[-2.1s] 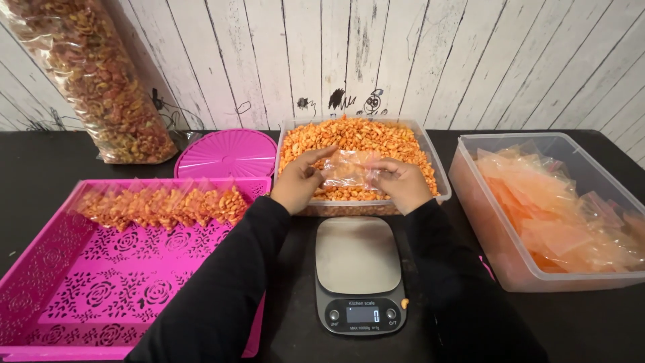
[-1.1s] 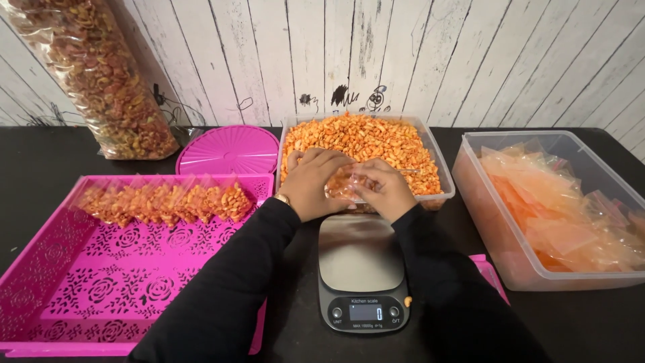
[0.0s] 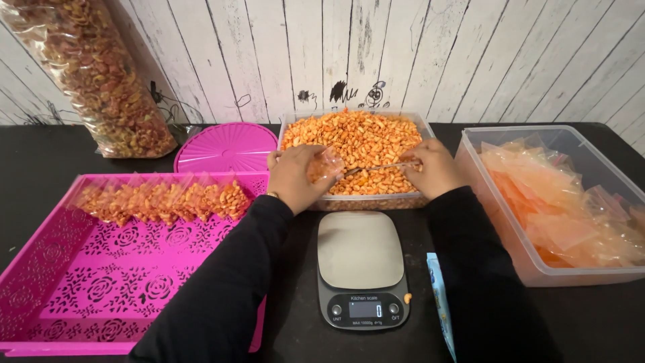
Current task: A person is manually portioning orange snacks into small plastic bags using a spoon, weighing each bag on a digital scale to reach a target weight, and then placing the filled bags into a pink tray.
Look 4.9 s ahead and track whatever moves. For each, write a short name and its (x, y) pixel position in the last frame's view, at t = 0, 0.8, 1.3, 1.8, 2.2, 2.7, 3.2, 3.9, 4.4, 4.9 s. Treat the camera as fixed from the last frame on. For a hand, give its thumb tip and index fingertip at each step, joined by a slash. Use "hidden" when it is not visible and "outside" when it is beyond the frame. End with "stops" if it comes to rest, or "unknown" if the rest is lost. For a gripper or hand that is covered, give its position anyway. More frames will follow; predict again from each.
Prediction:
small clear zip bag: (324, 167) (321, 163) (317, 162) (318, 164) (323, 170) (329, 171) (296, 149) (298, 148) (310, 158) (319, 161)
metal spoon: (377, 167) (376, 156) (393, 148) (379, 168) (384, 160) (371, 162) (364, 159) (387, 155) (367, 172) (382, 152)
left hand: (337, 179)/(325, 150) (332, 175)/(319, 147) (328, 174)/(314, 144) (330, 176)/(315, 148) (335, 185)/(321, 155) (341, 184)/(325, 159) (310, 145)/(286, 134) (313, 147)/(290, 132) (326, 160)/(302, 142) (334, 165)/(312, 147)
right hand: (405, 171)/(403, 158) (406, 143)/(392, 148) (419, 138)/(409, 144) (404, 156)/(393, 161) (423, 148)/(411, 152) (400, 150)/(388, 153) (399, 146)/(384, 149) (407, 147)/(402, 149) (390, 163)/(381, 164) (411, 151)/(404, 149)

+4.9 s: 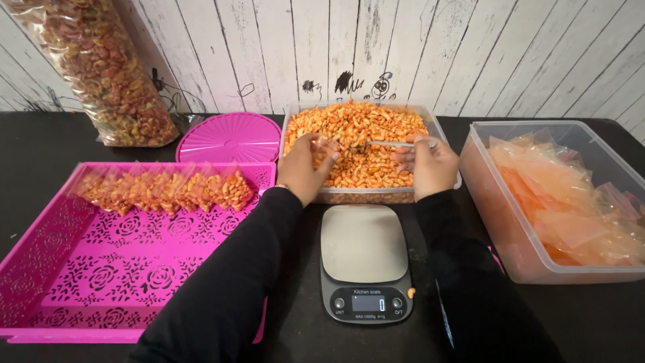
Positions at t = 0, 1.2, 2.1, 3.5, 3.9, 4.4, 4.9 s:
small clear zip bag: (324, 152) (297, 145) (301, 144) (323, 152) (325, 153) (323, 148) (339, 163)
metal spoon: (389, 144) (360, 154) (389, 145) (380, 141) (366, 140) (380, 124) (371, 151)
left hand: (339, 157)/(317, 138) (276, 126)/(293, 119) (310, 147)/(297, 125) (341, 156)/(315, 139) (342, 158)/(315, 139) (339, 151)/(308, 118) (353, 183)/(336, 125)
right hand: (419, 143)/(411, 141) (397, 140)/(382, 144) (406, 141)/(400, 147) (412, 142)/(403, 139) (399, 139)/(390, 139) (408, 129)/(401, 126) (391, 143)/(386, 144)

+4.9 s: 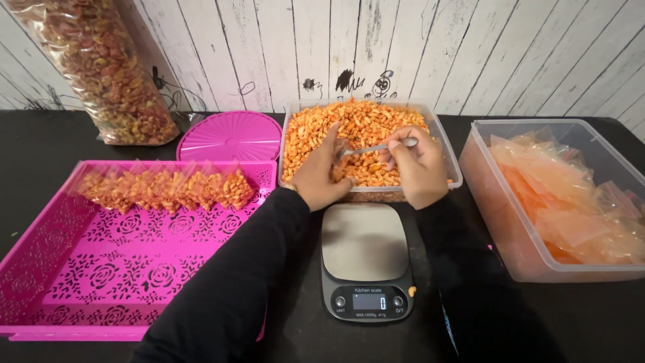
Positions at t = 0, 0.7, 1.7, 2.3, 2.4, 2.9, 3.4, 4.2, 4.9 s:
small clear zip bag: (341, 161) (334, 159) (332, 156) (328, 158) (333, 159) (337, 163) (313, 148) (316, 149) (322, 150)
metal spoon: (373, 148) (378, 141) (384, 131) (380, 138) (378, 142) (368, 147) (380, 154) (375, 157) (385, 141)
left hand: (355, 181)/(337, 122) (342, 175)/(338, 139) (346, 172)/(338, 138) (349, 167)/(338, 139) (351, 178)/(342, 141) (350, 173)/(344, 149) (320, 150)/(321, 130) (328, 164)/(312, 129) (344, 158)/(315, 126)
right hand: (393, 141)/(388, 141) (402, 132)/(399, 135) (420, 123)/(415, 128) (408, 131)/(402, 134) (400, 133)/(397, 136) (389, 140)/(387, 140) (410, 130)/(401, 139) (398, 145)/(389, 150) (419, 132)/(412, 136)

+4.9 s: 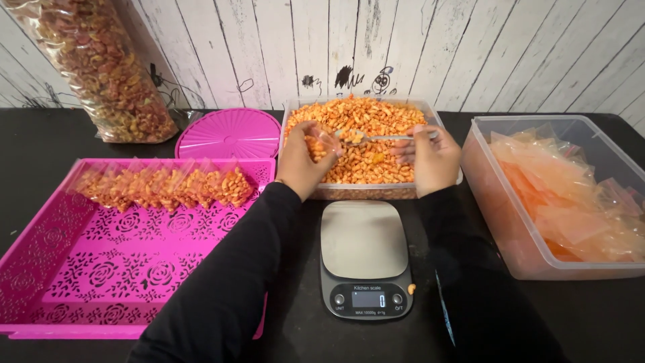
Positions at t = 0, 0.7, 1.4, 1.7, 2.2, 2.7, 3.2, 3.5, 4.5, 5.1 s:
small clear zip bag: (321, 147) (320, 143) (333, 151) (336, 154) (339, 156) (339, 157) (339, 162) (339, 160) (324, 149) (352, 172)
metal spoon: (385, 138) (365, 124) (384, 130) (383, 139) (382, 133) (380, 135) (375, 145) (388, 136) (377, 156) hidden
left hand: (344, 155)/(315, 123) (340, 153)/(314, 124) (351, 165)/(335, 122) (349, 172)/(330, 121) (355, 175)/(342, 135) (351, 179)/(339, 137) (351, 181)/(343, 145) (349, 175)/(342, 149) (321, 142)/(324, 131) (351, 161)/(346, 162)
right hand: (420, 129)/(412, 133) (393, 131)/(384, 126) (414, 127)/(410, 127) (413, 130)/(409, 131) (413, 121)/(410, 124) (413, 122)/(411, 123) (405, 130)/(401, 134) (421, 123)/(416, 128) (398, 159)/(398, 154) (365, 152)/(366, 151)

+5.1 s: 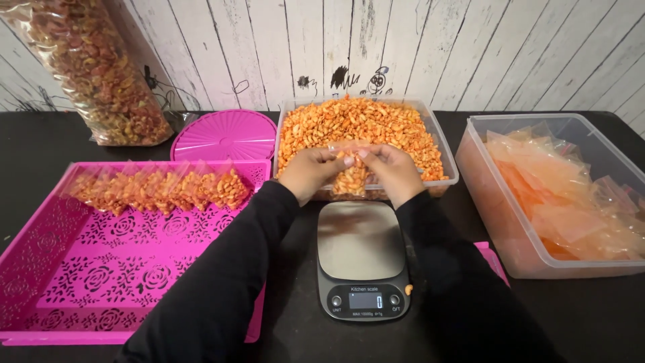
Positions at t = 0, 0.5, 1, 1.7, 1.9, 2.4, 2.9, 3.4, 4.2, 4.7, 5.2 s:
small clear zip bag: (349, 172) (352, 174) (349, 179) (341, 179) (343, 179) (341, 179) (355, 165) (363, 162) (372, 170) (368, 206) (358, 230)
left hand: (347, 162)/(342, 163) (344, 169)/(344, 169) (353, 159)/(348, 169) (346, 157)/(341, 164) (346, 155)/(341, 164) (337, 154)/(337, 163) (352, 150)/(353, 147) (369, 186)/(358, 144) (376, 180)/(367, 147) (361, 184)/(355, 179) (345, 204)/(341, 201)
right hand: (361, 153)/(362, 151) (369, 153)/(369, 153) (361, 160)/(360, 158) (358, 163)/(359, 163) (360, 163)/(360, 163) (361, 164)/(360, 163) (363, 151)/(366, 145) (382, 144)/(383, 139) (383, 149)/(386, 144) (370, 186)/(369, 178) (376, 212)/(374, 205)

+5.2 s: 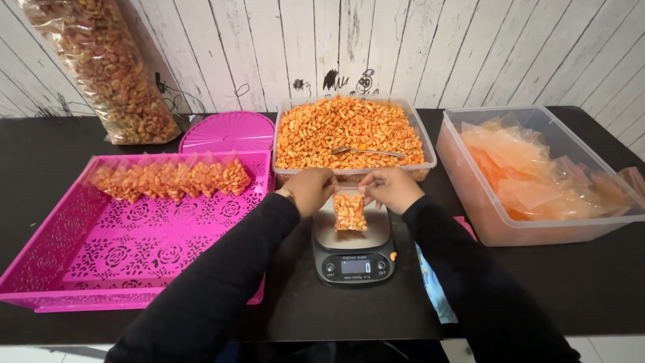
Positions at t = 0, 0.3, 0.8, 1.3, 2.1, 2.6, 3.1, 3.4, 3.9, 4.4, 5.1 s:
small clear zip bag: (349, 209) (349, 213) (349, 213) (348, 213) (301, 174) (236, 172) (248, 176) (241, 174) hidden hidden hidden
left hand: (336, 187)/(333, 185) (330, 188)/(331, 186) (317, 186)/(317, 180) (334, 190)/(337, 183) (304, 161)/(299, 156) (230, 161)/(228, 158) (243, 170)/(241, 170) (232, 157)/(227, 161) (292, 136)/(286, 139) (431, 159)/(423, 160) (490, 167)/(492, 154)
right hand: (363, 191)/(361, 186) (369, 192)/(366, 186) (390, 176)/(392, 169) (383, 178)/(384, 173) (315, 161)/(314, 153) (250, 155)/(246, 150) (260, 172)/(253, 175) (255, 180)/(251, 178) (382, 128)/(377, 120) (523, 153)/(523, 147) (508, 158)/(508, 159)

